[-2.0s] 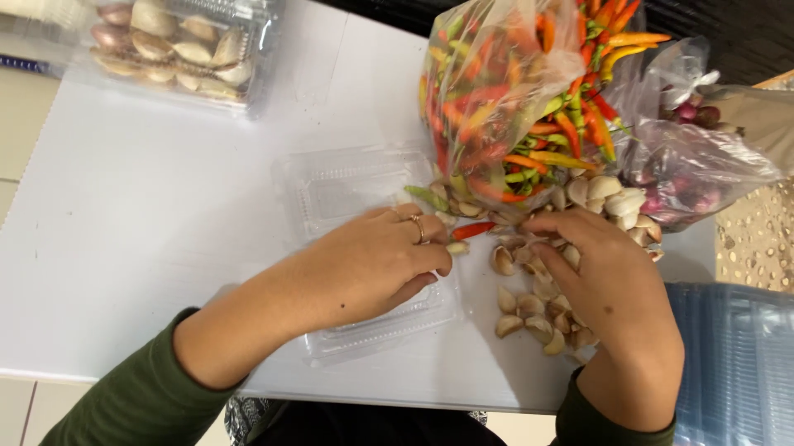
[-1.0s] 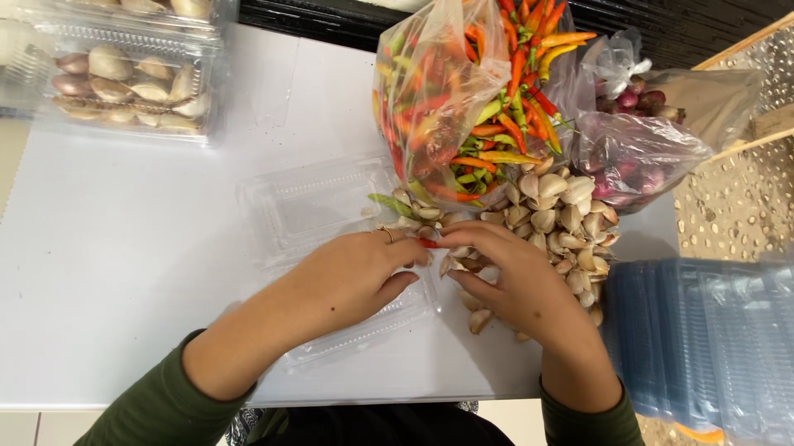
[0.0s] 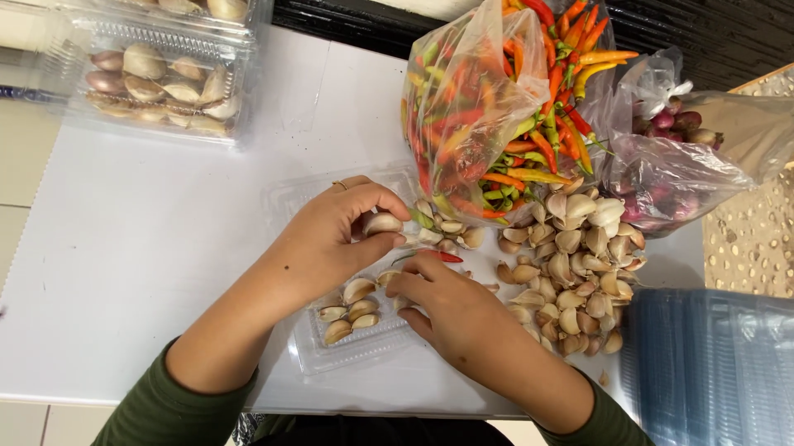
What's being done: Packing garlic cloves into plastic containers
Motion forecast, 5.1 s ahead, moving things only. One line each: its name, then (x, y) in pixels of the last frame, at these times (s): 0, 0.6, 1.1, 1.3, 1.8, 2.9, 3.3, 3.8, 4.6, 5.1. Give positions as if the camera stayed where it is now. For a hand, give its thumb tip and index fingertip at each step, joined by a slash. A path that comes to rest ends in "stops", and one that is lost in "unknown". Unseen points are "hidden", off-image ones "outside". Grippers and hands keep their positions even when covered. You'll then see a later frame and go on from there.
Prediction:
pale garlic clove: (382, 224) (389, 248) (391, 251) (395, 264) (393, 273) (394, 273) (394, 273) (394, 273) (393, 269) (385, 273)
plump garlic clove: (403, 304) (390, 300) (383, 296) (383, 296) (383, 296) (384, 291) stops
beige garlic clove: hidden hidden hidden hidden (404, 305) (389, 307) (386, 306) (386, 305) (393, 306) (393, 306)
left hand: (399, 238)/(409, 227) (393, 254)/(415, 259) (383, 262)/(397, 252) (390, 272)/(395, 253) (388, 273)/(383, 255) (375, 293)/(387, 242) (373, 290)/(384, 237) (371, 290)/(379, 239) (349, 312)/(362, 248) (348, 310)/(361, 248)
right hand: (406, 315)/(390, 294) (396, 314)/(391, 286) (410, 295)/(411, 288) (414, 289)/(414, 255) (410, 314)/(405, 304) (402, 314)/(397, 305) (398, 312)/(397, 305) (395, 316)/(396, 305) (411, 278)/(405, 264) (407, 284)/(400, 274)

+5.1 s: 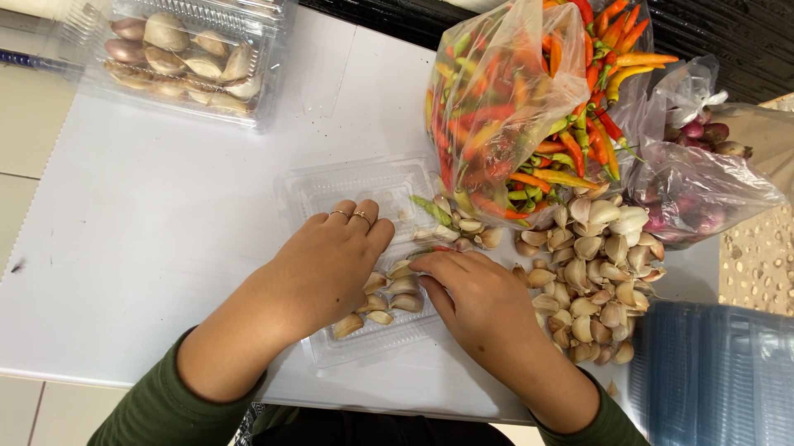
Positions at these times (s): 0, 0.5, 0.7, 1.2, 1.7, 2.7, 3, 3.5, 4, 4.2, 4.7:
pale garlic clove: (401, 268) hidden hidden hidden (401, 286) hidden hidden hidden hidden hidden hidden
slim garlic clove: hidden hidden (502, 320) (509, 293) (400, 323) stops
left hand: (359, 303)/(377, 240) (460, 299)/(463, 296) (452, 317)/(455, 317) (410, 315)/(421, 307) (386, 306)/(404, 269) (412, 296)/(408, 295) (402, 263)/(412, 258) (402, 267)/(409, 264) (448, 280)/(458, 279) (425, 272)/(434, 265) (405, 272)/(410, 262)
right hand: (425, 281)/(418, 269) (487, 278)/(482, 264) (520, 316)/(524, 316) (515, 312)/(512, 295) (413, 325)/(404, 317) (497, 284)/(495, 274) (407, 323)/(402, 316) (410, 315)/(390, 313) (494, 260)/(492, 237) (494, 262)/(499, 240) (490, 279)/(499, 251)

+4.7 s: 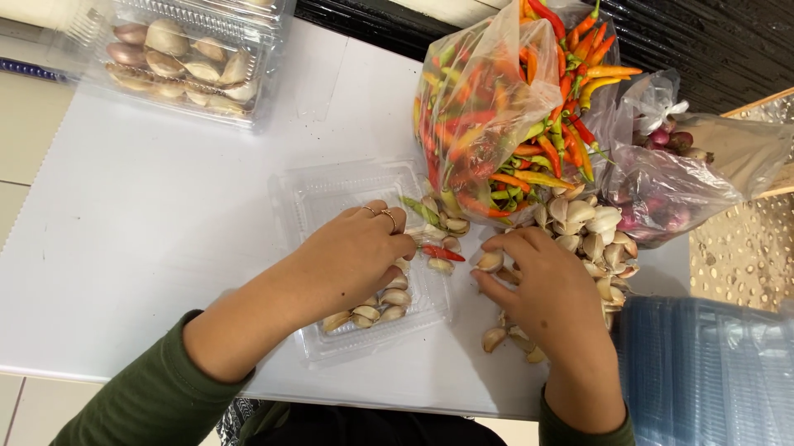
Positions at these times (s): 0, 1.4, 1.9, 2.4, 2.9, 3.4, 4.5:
large garlic clove: (490, 260) (420, 279) (421, 280) (419, 271) (419, 275) (419, 274) (413, 278)
small tan garlic clove: hidden (506, 270) (448, 286) (421, 301) (420, 305) (418, 304) (409, 309)
left hand: (396, 268)/(401, 258) (407, 280)/(406, 276) (409, 282)/(409, 274) (409, 266)/(404, 266) (408, 266)/(404, 264) (409, 268)/(402, 263) (295, 254)/(282, 244)
right hand: (476, 273)/(484, 247) (506, 279)/(506, 267) (455, 296)/(437, 273) (428, 308)/(420, 299) (424, 299)/(424, 300) (432, 301)/(418, 306) (444, 258)/(450, 214)

